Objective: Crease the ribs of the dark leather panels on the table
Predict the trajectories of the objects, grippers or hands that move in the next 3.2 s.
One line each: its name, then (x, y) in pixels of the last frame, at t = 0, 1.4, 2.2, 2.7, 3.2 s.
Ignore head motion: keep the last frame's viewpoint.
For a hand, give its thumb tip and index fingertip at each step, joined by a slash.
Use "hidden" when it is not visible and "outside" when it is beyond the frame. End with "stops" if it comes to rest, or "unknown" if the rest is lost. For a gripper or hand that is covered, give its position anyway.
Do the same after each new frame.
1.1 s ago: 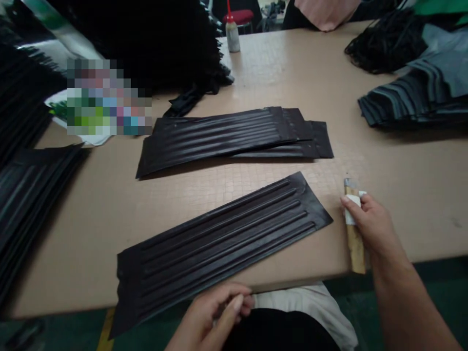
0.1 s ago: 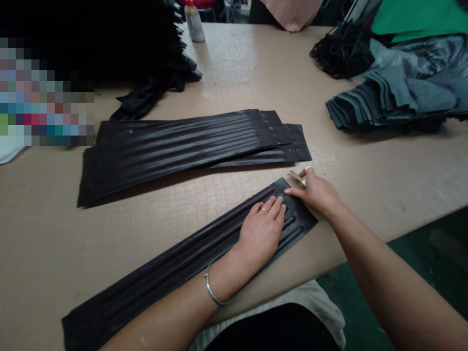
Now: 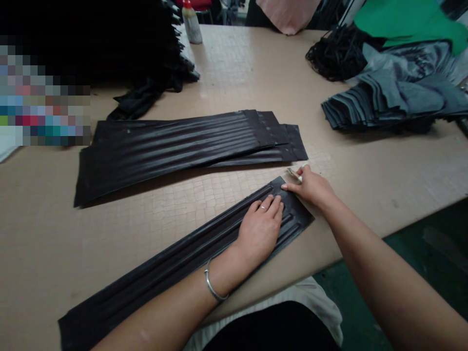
dark ribbed leather panel: (199, 265) (237, 257) (231, 261) (245, 250) (236, 255)
wooden-handled creasing tool with white tape: (302, 182) (269, 210) (156, 238) (256, 198) (325, 192)
left hand: (278, 219)/(284, 206) (243, 254)/(235, 226) (114, 312)/(98, 281) (113, 310)/(96, 280) (115, 308)/(95, 278)
right hand: (283, 186)/(298, 176) (262, 214)/(268, 212) (106, 270)/(133, 257) (236, 215)/(241, 207) (314, 198)/(318, 197)

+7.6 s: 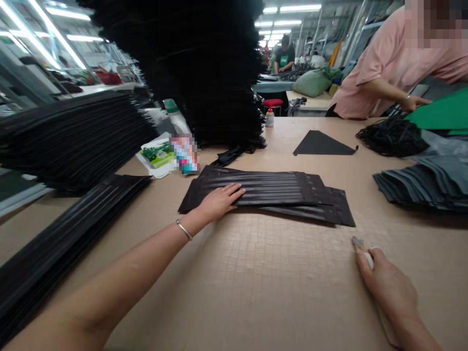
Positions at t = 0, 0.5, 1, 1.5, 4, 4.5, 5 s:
dark ribbed leather panel: (250, 189) (246, 196) (255, 259) (262, 273) hidden hidden (265, 279)
wooden-handled creasing tool with white tape: (371, 268) (375, 284) (391, 285) (349, 305) (295, 231) stops
left hand: (236, 206)/(246, 192) (233, 208)/(243, 198) (245, 287)/(254, 265) (249, 266)/(249, 243) unknown
right hand: (358, 252)/(365, 263) (359, 250)/(367, 262) (376, 245)/(374, 258) (334, 293)/(336, 275) unknown

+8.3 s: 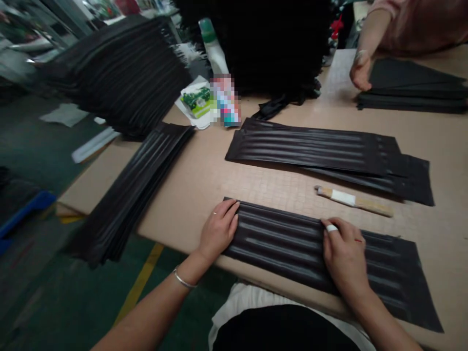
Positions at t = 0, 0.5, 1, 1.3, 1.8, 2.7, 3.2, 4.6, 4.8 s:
dark ribbed leather panel: (311, 252) (300, 245) (293, 244) (296, 245) (303, 249) (303, 250) (307, 251) (314, 231) (314, 234)
left hand: (238, 217)/(241, 203) (239, 218)/(245, 203) (239, 222)/(249, 207) (239, 221)/(249, 206) (229, 223)/(241, 213) (230, 223)/(240, 216) (233, 230)/(250, 225) (271, 262)/(286, 247) (281, 255)/(293, 244)
right hand: (330, 234)/(324, 221) (249, 213)/(247, 210) (336, 234)/(325, 225) (389, 253)/(389, 235) (351, 248)/(358, 226) (327, 246)/(312, 229) (335, 266)/(325, 242) (338, 274)/(331, 253) (337, 261)/(334, 242)

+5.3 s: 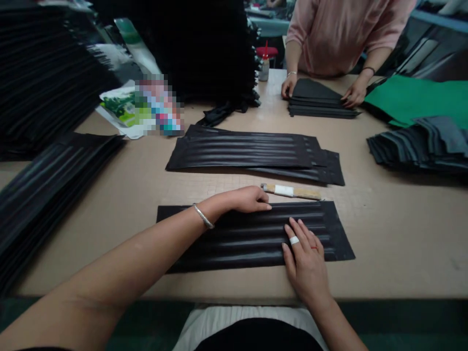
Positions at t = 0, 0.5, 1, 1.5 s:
dark ribbed leather panel: (252, 235) (225, 184) (250, 245) (251, 249)
left hand: (272, 214)/(268, 208) (182, 153)/(187, 165) (245, 292)/(252, 302) (230, 233)/(237, 219)
right hand: (287, 248)/(285, 229) (306, 246)/(324, 213) (302, 217)/(298, 212) (243, 229)/(238, 218)

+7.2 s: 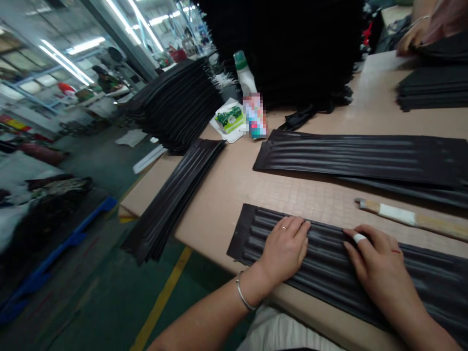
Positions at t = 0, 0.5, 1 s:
dark ribbed leather panel: (333, 261) (352, 272) (348, 267)
left hand: (305, 240)/(310, 224) (268, 223)/(269, 203) (272, 229)/(271, 207)

